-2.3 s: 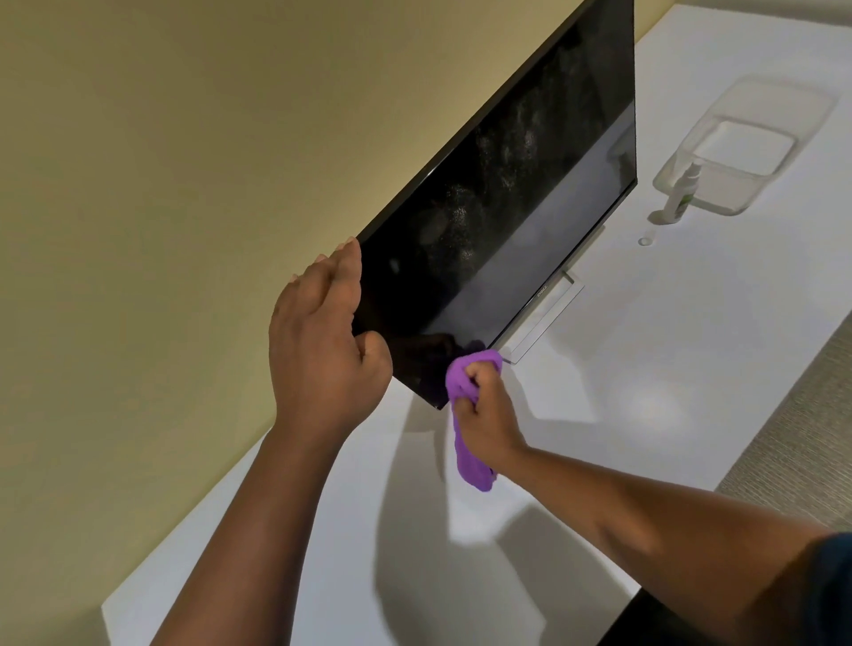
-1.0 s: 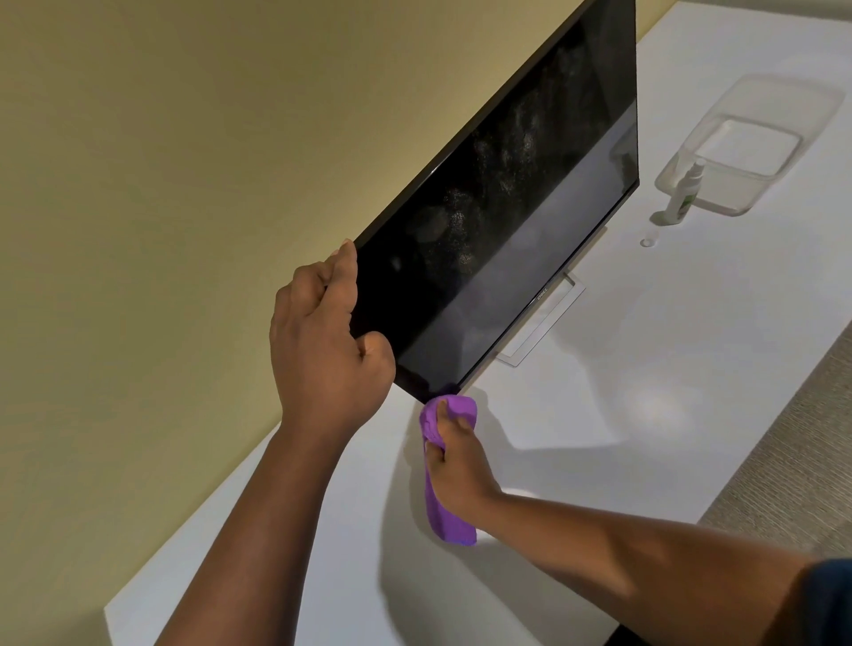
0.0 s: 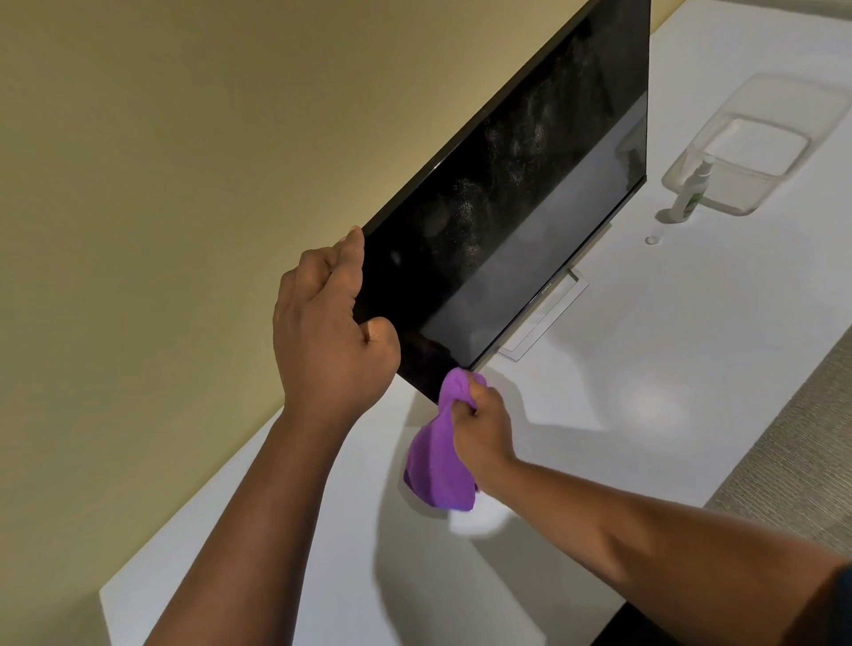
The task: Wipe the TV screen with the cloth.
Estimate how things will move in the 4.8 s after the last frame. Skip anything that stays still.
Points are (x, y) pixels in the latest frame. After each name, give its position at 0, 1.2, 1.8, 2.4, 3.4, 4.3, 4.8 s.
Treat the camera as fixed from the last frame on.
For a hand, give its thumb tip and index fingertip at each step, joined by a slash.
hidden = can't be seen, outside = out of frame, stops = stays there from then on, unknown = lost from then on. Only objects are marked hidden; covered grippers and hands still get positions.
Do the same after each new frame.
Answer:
purple cleaning cloth: (442, 446) (442, 424) (441, 387) (447, 390) (486, 372) (485, 360) (484, 347)
left hand: (363, 322)/(345, 230) (363, 321)/(347, 230) (372, 310)/(354, 223) (381, 305)/(365, 230) (388, 301)/(366, 230) (396, 308)/(372, 213) (397, 308)/(372, 213)
right hand: (463, 402)/(464, 372) (464, 394)/(452, 383) (438, 356)/(450, 331) (453, 363)/(463, 333) (507, 344)/(513, 326) (489, 340)/(507, 314) (482, 332)/(504, 293)

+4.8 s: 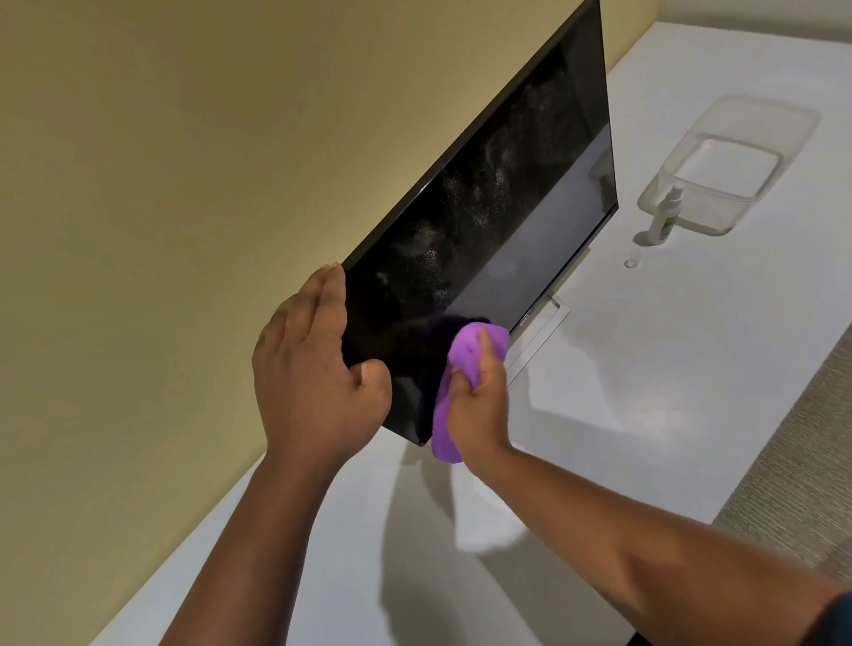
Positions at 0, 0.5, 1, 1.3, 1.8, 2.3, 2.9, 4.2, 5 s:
purple cleaning cloth: (461, 386) (456, 377) (449, 378) (431, 359) (438, 365) (433, 355) (396, 287) (416, 272) (455, 284)
left hand: (358, 363)/(329, 269) (358, 365)/(328, 268) (358, 365)/(328, 269) (356, 361)/(329, 268) (355, 362)/(329, 269) (341, 365)/(321, 265) (339, 369)/(310, 259) (361, 305)/(359, 243) (377, 274)/(381, 223)
right hand: (458, 371)/(479, 330) (461, 356)/(471, 321) (458, 342)/(469, 312) (429, 349)/(435, 308) (440, 350)/(441, 311) (428, 331)/(432, 288) (384, 315)/(385, 257) (411, 302)/(404, 252) (451, 291)/(435, 252)

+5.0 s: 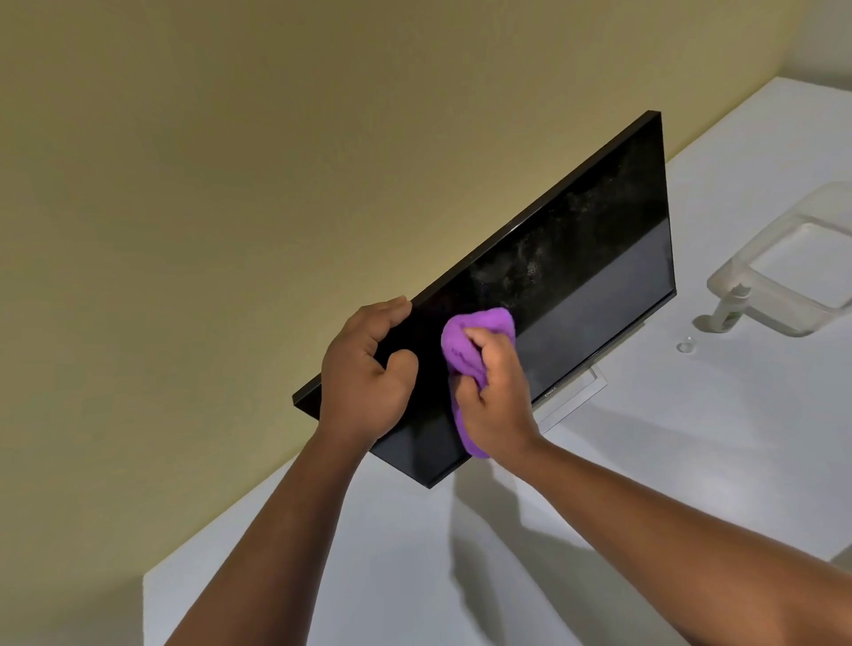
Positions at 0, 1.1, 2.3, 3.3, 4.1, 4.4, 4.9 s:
purple cleaning cloth: (473, 365) (460, 366) (502, 446) (509, 443) (543, 399) (509, 425) (452, 500)
left hand: (396, 359)/(410, 309) (422, 372)/(413, 299) stops
right hand: (469, 370)/(459, 334) (445, 390)/(454, 351) (526, 417)/(535, 400) (542, 411)/(542, 395) (575, 376)/(575, 368) (544, 401)/(542, 391) (487, 464)/(475, 456)

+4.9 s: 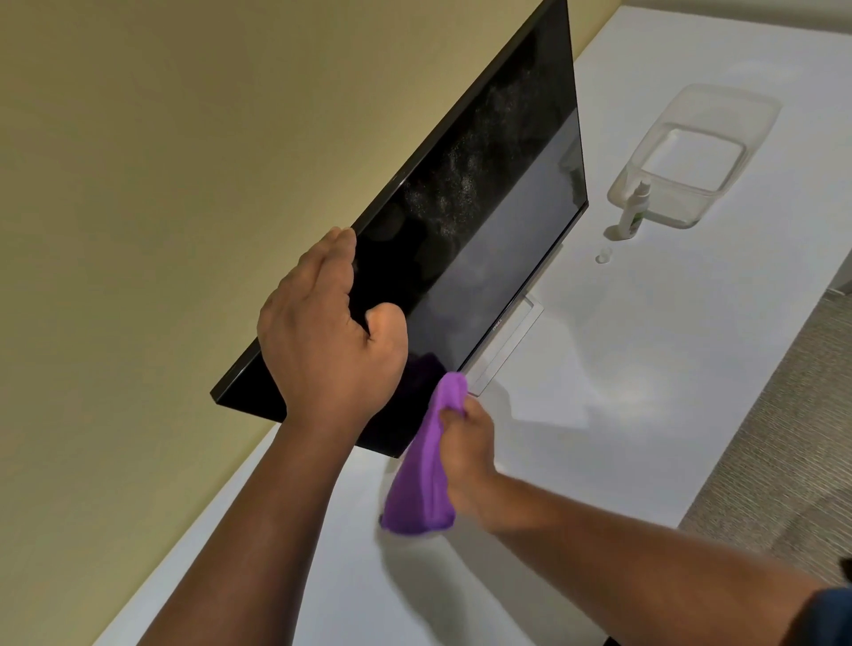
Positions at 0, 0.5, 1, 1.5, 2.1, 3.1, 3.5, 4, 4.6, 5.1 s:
purple cleaning cloth: (426, 459) (477, 355) (439, 434) (444, 421) (487, 349) (492, 317) (490, 323) (499, 313) (480, 313) (476, 328)
left hand: (370, 307)/(342, 233) (368, 304)/(342, 232) (368, 304)/(341, 232) (371, 301)/(344, 228) (383, 278)/(368, 226) (394, 268)/(367, 214) (395, 273)/(370, 215) (398, 271)/(372, 215) (396, 272)/(378, 179) (397, 274)/(378, 181)
right hand: (453, 413)/(439, 408) (493, 326)/(495, 313) (455, 404)/(459, 382) (464, 391)/(465, 370) (501, 317)/(510, 304) (483, 295)/(516, 257) (486, 299)/(518, 264) (484, 290)/(519, 256) (472, 308)/(504, 261) (467, 322)/(488, 268)

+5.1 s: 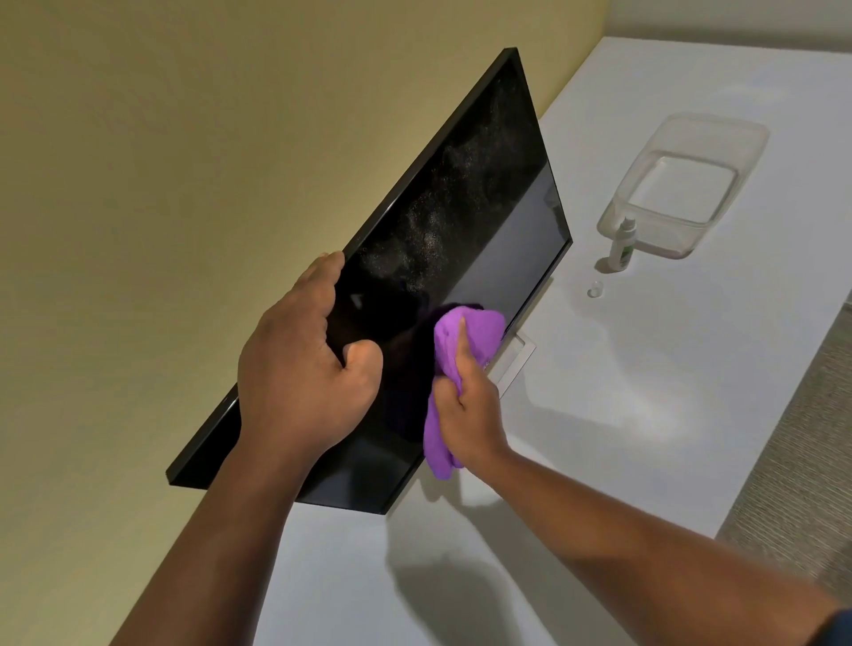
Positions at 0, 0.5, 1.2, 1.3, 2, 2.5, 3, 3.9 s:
purple cleaning cloth: (455, 380) (442, 388) (435, 349) (406, 374) (424, 336) (396, 315) (383, 315) (380, 331)
left hand: (355, 343)/(334, 249) (355, 346)/(331, 255) (351, 344)/(336, 253) (349, 342)/(335, 251) (349, 343)/(338, 254) (349, 342)/(324, 247) (347, 342)/(315, 241) (346, 345)/(272, 216)
right hand: (446, 373)/(465, 318) (441, 379)/(460, 321) (416, 347)/(443, 282) (394, 392)/(404, 319) (405, 337)/(429, 264) (371, 336)/(380, 255) (366, 335)/(351, 251) (374, 339)/(334, 279)

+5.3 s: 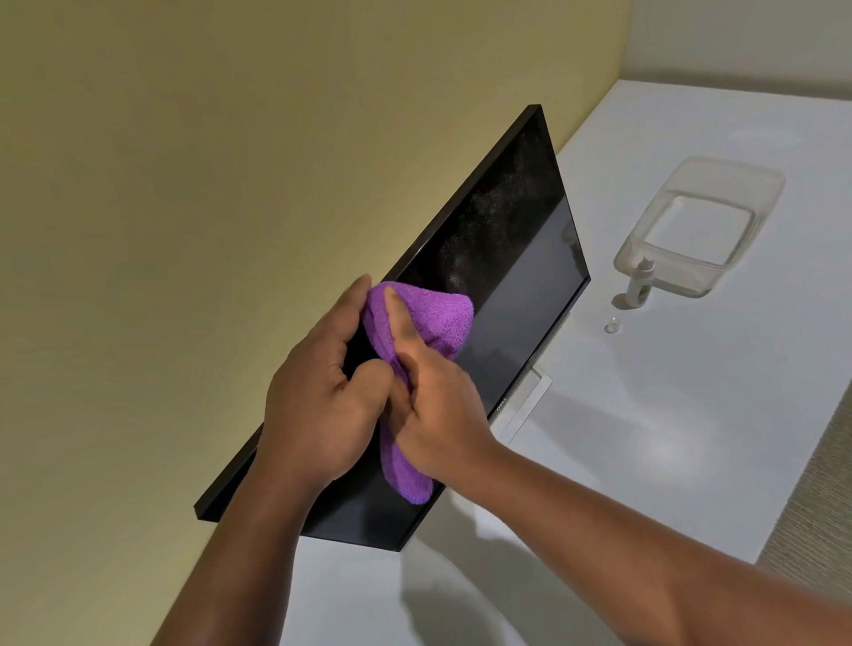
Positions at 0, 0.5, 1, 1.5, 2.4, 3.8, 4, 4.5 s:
purple cleaning cloth: (413, 368) (437, 393) (457, 389) (483, 403) (487, 405) (544, 353) (559, 329) (528, 382)
left hand: (374, 372)/(365, 270) (399, 334)/(382, 277) (410, 312)/(409, 243) (416, 323)/(406, 236) (423, 322)/(409, 235) (427, 325)/(418, 235) (428, 324)/(417, 237) (418, 327)/(416, 239)
right hand: (391, 374)/(392, 285) (415, 402)/(412, 332) (449, 390)/(449, 339) (468, 386)/(486, 345) (480, 390)/(500, 341) (554, 324)/(553, 321) (575, 293)/(580, 286) (536, 354)/(531, 358)

